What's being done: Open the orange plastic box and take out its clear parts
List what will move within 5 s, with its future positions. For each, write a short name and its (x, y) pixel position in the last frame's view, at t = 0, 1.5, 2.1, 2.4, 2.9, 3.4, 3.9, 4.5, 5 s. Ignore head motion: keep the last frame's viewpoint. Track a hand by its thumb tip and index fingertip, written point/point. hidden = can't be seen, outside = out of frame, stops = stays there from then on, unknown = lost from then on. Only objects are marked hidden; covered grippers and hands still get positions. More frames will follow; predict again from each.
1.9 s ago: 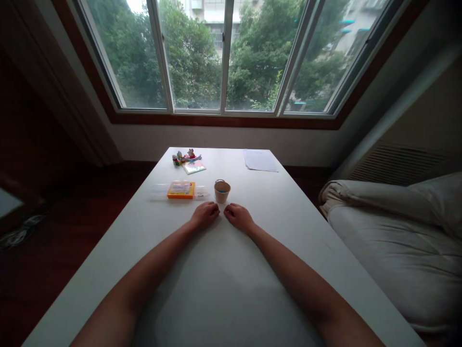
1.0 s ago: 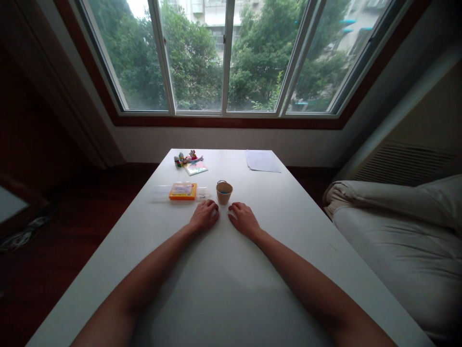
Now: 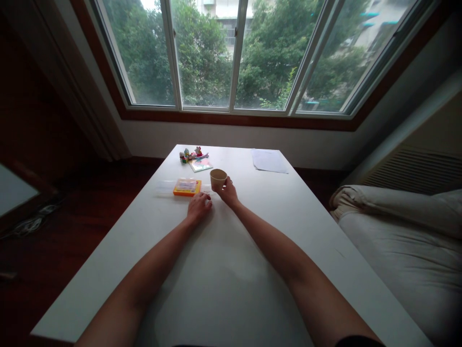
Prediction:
brown paper cup: (218, 179) (202, 178) stops
left hand: (210, 202)/(211, 200) (172, 189)/(171, 187) (206, 199)/(209, 198) (216, 210)/(218, 204) (225, 219)/(226, 204) stops
right hand: (214, 187)/(221, 180) (210, 200)/(208, 192) (219, 211)/(215, 204) (233, 214)/(229, 206) (231, 222)/(231, 207) (232, 223)/(232, 207) unknown

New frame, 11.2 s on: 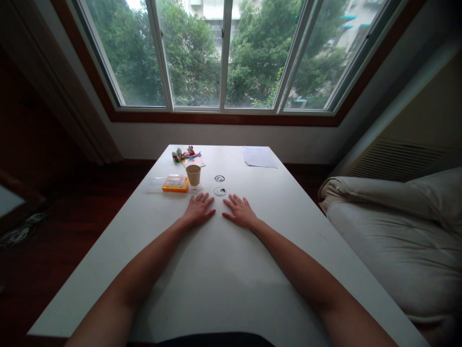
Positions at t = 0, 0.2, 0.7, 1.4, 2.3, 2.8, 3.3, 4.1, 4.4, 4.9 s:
brown paper cup: (193, 174) (193, 174) (193, 174) (193, 174) (193, 174) (194, 174) (203, 174) (231, 179) (233, 180) (237, 180)
orange plastic box: (175, 185) (175, 185) (175, 185) (175, 185) (175, 185) (175, 185) (189, 186) (215, 189) stops
clear plastic tray: (175, 179) (175, 179) (175, 179) (175, 179) (175, 179) (175, 179) (188, 181) (214, 184) stops
clear plastic tray: (154, 185) (154, 185) (154, 185) (154, 185) (154, 185) (158, 180) (169, 183) (195, 188) (191, 187) (191, 187)

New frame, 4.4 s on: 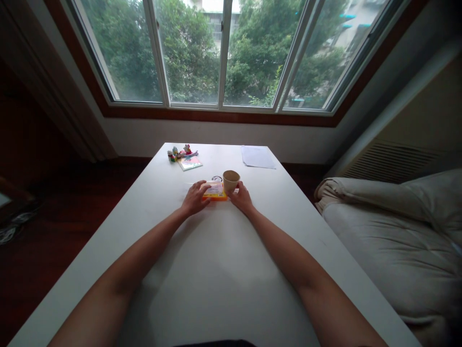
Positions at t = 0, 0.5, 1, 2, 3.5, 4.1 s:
clear plastic tray: (214, 188) (213, 188) (214, 192) (212, 190) (214, 196) (225, 189)
left hand: (209, 199)/(212, 187) (210, 195)/(209, 184) (212, 200)/(213, 186) (212, 198)/(210, 184) (217, 200)/(215, 185) (219, 205)/(220, 184)
right hand: (227, 192)/(234, 187) (231, 194)/(236, 189) (229, 194)/(234, 189) (228, 195)/(234, 190) (222, 202)/(218, 196) (236, 191)/(232, 186)

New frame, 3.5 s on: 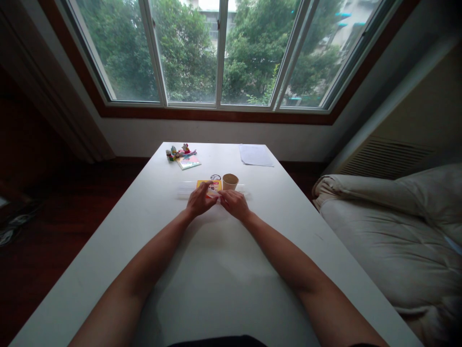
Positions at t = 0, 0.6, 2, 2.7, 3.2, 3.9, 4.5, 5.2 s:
clear plastic tray: (213, 193) (223, 186) (235, 182) (232, 184) (252, 180) (262, 196) stops
left hand: (216, 197)/(214, 183) (218, 202)/(218, 181) (220, 201)/(229, 190) (218, 198)/(223, 185) (212, 194)/(213, 179) (208, 198)/(207, 184) (202, 178)/(202, 172) (202, 176)/(199, 171)
right hand: (221, 199)/(217, 193) (234, 188)/(231, 183) (244, 182)/(240, 185) (238, 184)/(234, 182) (265, 174)/(259, 178) (278, 182)/(279, 179) (250, 186)/(249, 182) (242, 192)/(242, 186)

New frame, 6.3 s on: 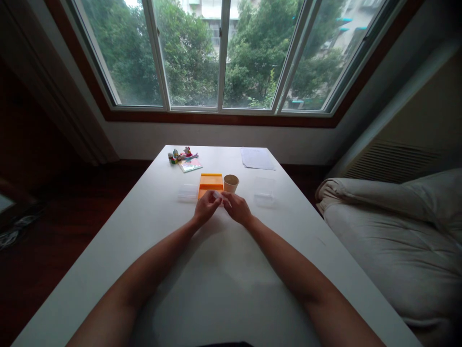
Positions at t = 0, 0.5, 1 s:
small clear plastic piece with label: (218, 196) (224, 194) (230, 191)
right hand: (224, 202)/(221, 196) (234, 193)/(231, 188) (240, 188)/(235, 186)

